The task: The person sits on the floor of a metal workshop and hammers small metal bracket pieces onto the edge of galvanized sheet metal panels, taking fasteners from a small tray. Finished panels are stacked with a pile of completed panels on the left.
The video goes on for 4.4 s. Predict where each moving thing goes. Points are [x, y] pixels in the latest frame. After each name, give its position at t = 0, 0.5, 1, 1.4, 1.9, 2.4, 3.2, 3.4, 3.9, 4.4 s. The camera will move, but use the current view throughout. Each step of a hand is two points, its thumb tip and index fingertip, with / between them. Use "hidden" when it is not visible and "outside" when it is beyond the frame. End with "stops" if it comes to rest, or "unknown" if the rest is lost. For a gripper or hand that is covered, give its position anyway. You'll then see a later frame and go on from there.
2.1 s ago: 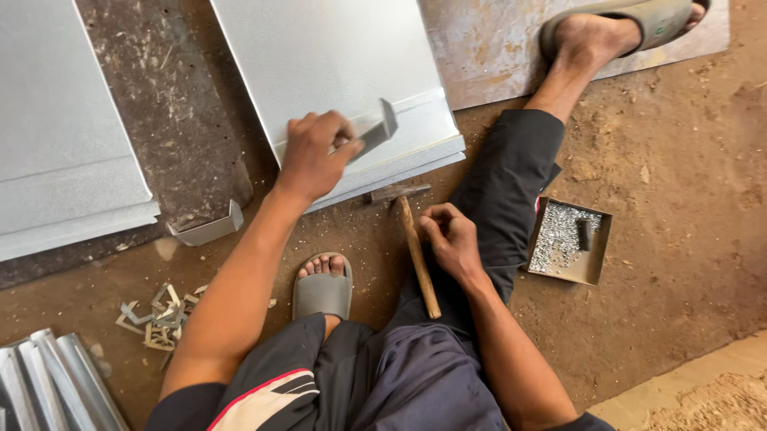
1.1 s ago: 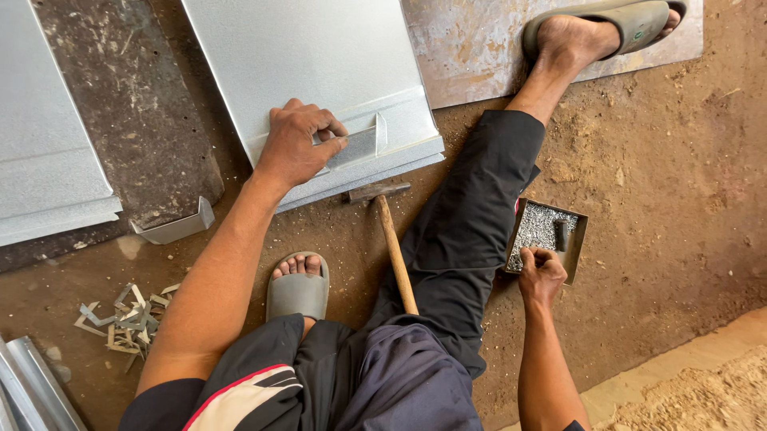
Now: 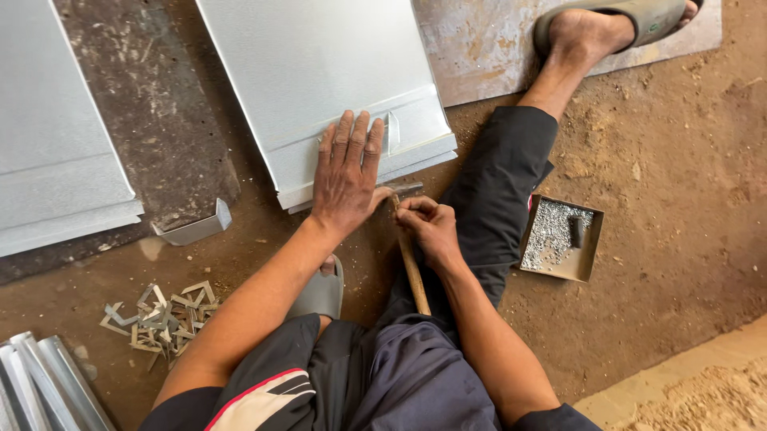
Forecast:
wooden-handled hammer: [405, 245] [405, 245] [405, 245] [430, 248] [425, 200] [427, 208] [438, 194] [404, 194] [463, 205] [440, 188]
galvanized sheet metal panel: [321, 84] [321, 92] [337, 94] [319, 100] stops
left hand: [391, 192]/[376, 126] [354, 167]/[368, 128] [360, 181]/[362, 109] [356, 177]/[366, 132] [396, 184]/[369, 132] [388, 181]/[369, 131] [389, 183]/[368, 130] [390, 184]/[367, 132] [389, 185]/[368, 132] [385, 189]/[364, 128]
right hand: [401, 211]/[401, 210] [393, 193]/[392, 192] [397, 181]/[406, 173] [427, 276]/[431, 271] [430, 232]/[432, 251] [428, 232]/[429, 249] [430, 230]/[422, 249] [417, 232]/[416, 247] [437, 235]/[427, 252] [445, 209]/[431, 234]

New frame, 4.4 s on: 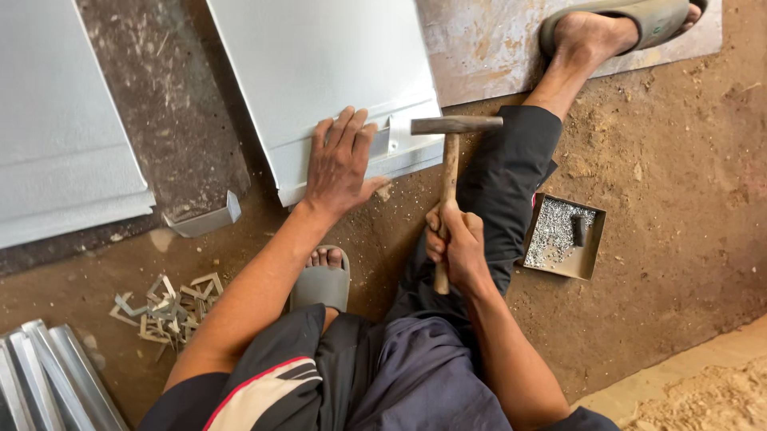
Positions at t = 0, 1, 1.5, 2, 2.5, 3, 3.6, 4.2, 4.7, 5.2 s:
wooden-handled hammer: [449, 180] [427, 233] [427, 233] [427, 233] [427, 233] [427, 233] [455, 203] [423, 171] [443, 172] [475, 212]
left hand: [392, 184]/[373, 123] [376, 182]/[371, 126] [379, 182]/[371, 124] [360, 172]/[377, 126] [357, 169]/[377, 121] [363, 175]/[374, 109] [355, 175]/[374, 135] [360, 170]/[374, 134] stops
right hand: [451, 203]/[436, 228] [534, 223]/[541, 214] [551, 240]/[552, 234] [454, 211]/[452, 202] [395, 203]/[395, 197] [410, 187]/[423, 170] [453, 239]/[447, 260] [428, 210]/[432, 231] [455, 216]/[434, 244] [437, 216]/[429, 230]

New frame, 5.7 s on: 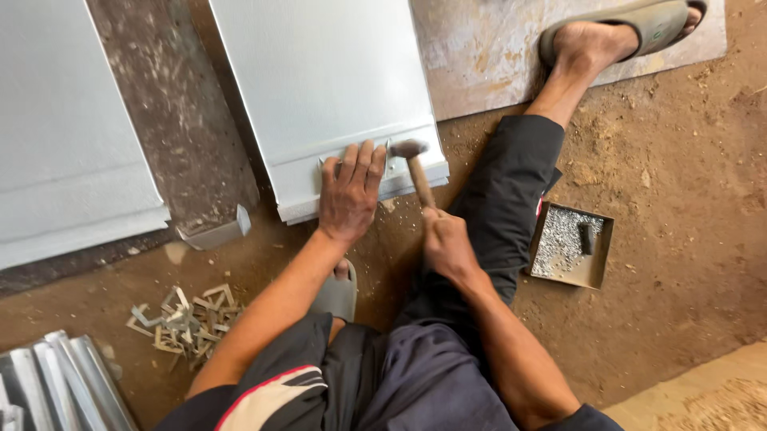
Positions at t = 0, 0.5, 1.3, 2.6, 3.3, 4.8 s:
wooden-handled hammer: [421, 186] [420, 248] [423, 256] [423, 256] [413, 242] [429, 210]
galvanized sheet metal panel: [330, 96] [330, 96] [330, 96] [397, 89] [381, 95] [349, 108]
bent metal handle bracket: [385, 158] hidden hidden [414, 102] [405, 142] [415, 137]
left hand: [368, 184]/[377, 149] [367, 198]/[378, 151] [389, 187]/[400, 138] [367, 191]/[363, 155] [367, 199]/[375, 174] [407, 143]/[405, 136]
right hand: [432, 218]/[431, 241] [406, 261]/[420, 266] [561, 252]/[563, 258] [392, 171]/[390, 164] [405, 262]/[420, 259] [430, 228]/[433, 243]

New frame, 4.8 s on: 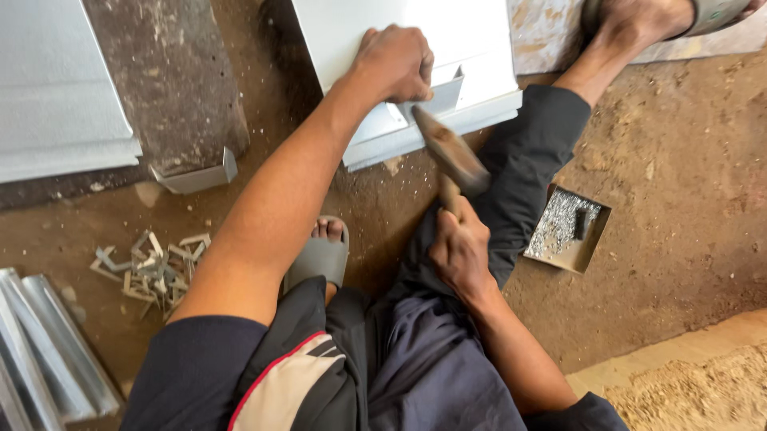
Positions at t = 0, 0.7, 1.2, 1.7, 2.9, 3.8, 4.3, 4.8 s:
wooden-handled hammer: [449, 182] [431, 156] [473, 214] [431, 155] [420, 217] stops
galvanized sheet metal panel: [410, 60] [410, 60] [410, 60] [410, 60] [496, 59] [437, 38] [450, 21] [576, 19]
bent metal handle bracket: [437, 98] [437, 98] [437, 98] [437, 98] [430, 100] [426, 92] [428, 92] [456, 70]
left hand: [422, 98]/[422, 90] [422, 100]/[419, 86] [424, 98]/[420, 83] [423, 98]/[417, 78] [396, 142]/[392, 109] [374, 142]/[391, 123] [381, 149]/[395, 123] [399, 145]/[409, 114]
right hand: [442, 199]/[441, 215] [441, 194]/[437, 217] [450, 202]/[441, 216] [438, 197]/[437, 224] [559, 232]/[558, 241] [567, 203]/[555, 220] [401, 176]/[403, 173] [417, 165]/[427, 146]

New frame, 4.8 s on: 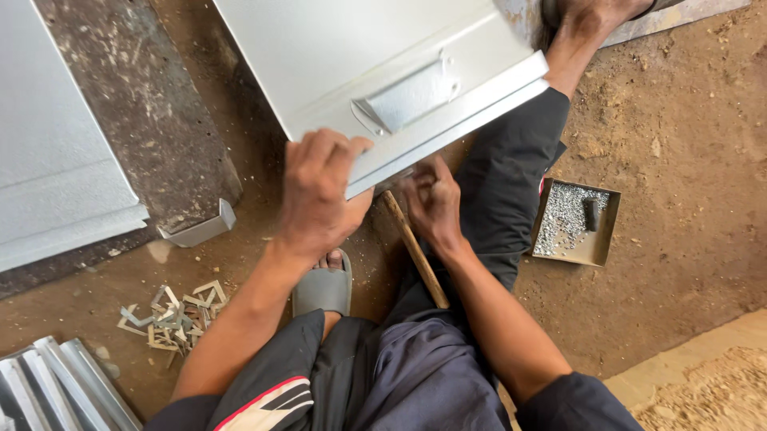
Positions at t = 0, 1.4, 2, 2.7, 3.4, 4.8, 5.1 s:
wooden-handled hammer: [404, 233] [415, 188] [430, 199] [401, 178] [455, 248] [397, 200] [395, 195]
galvanized sheet metal panel: [372, 69] [363, 91] [367, 91] [360, 69] [359, 65] outside outside
bent metal handle bracket: [405, 96] [410, 120] [410, 120] [410, 120] [403, 122] hidden hidden
left hand: [366, 175]/[367, 145] [371, 189]/[376, 162] [376, 190]/[377, 160] [375, 186]/[377, 158] [385, 181]/[377, 144] outside outside
right hand: [400, 187]/[407, 168] [427, 216]/[432, 233] [428, 221]/[427, 237] [421, 218]/[422, 234] [447, 282]/[457, 294] [401, 225]/[393, 221] [390, 212]/[395, 219]

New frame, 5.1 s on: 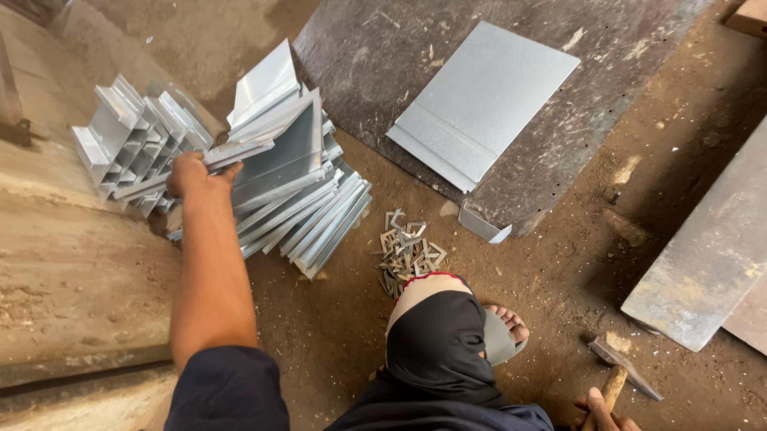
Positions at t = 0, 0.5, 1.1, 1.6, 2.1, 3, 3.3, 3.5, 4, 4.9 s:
wooden-handled hammer: [614, 387] [615, 388] [614, 405] [613, 425] [615, 419] outside stops
galvanized sheet metal panel: [254, 134] [272, 130] [289, 124] [289, 124] [289, 124] hidden hidden hidden hidden hidden
galvanized sheet metal panel: [483, 105] [483, 105] [483, 105] [483, 105] [538, 73] [742, 276] [726, 273] [740, 267] stops
bent metal handle bracket: [482, 226] [482, 226] [482, 226] [482, 226] [482, 226] [482, 226] [482, 226] [479, 229] [661, 289] [686, 327]
left hand: [193, 155]/[193, 166] [199, 135]/[201, 161] [411, 136]/[414, 124] [455, 178]/[463, 175] [499, 117]/[490, 106] [585, 298]/[591, 290] [577, 288]/[582, 276] [526, 253]/[526, 237] [647, 278]/[654, 277] [687, 315]/[692, 312]
right hand: [592, 389]/[584, 399] [598, 391]/[582, 406] [595, 403]/[584, 415] outside [606, 423]/[637, 427] [710, 402]/[686, 400] [700, 391]/[681, 390] [687, 418]/[672, 414] [659, 422]/[647, 418] outside

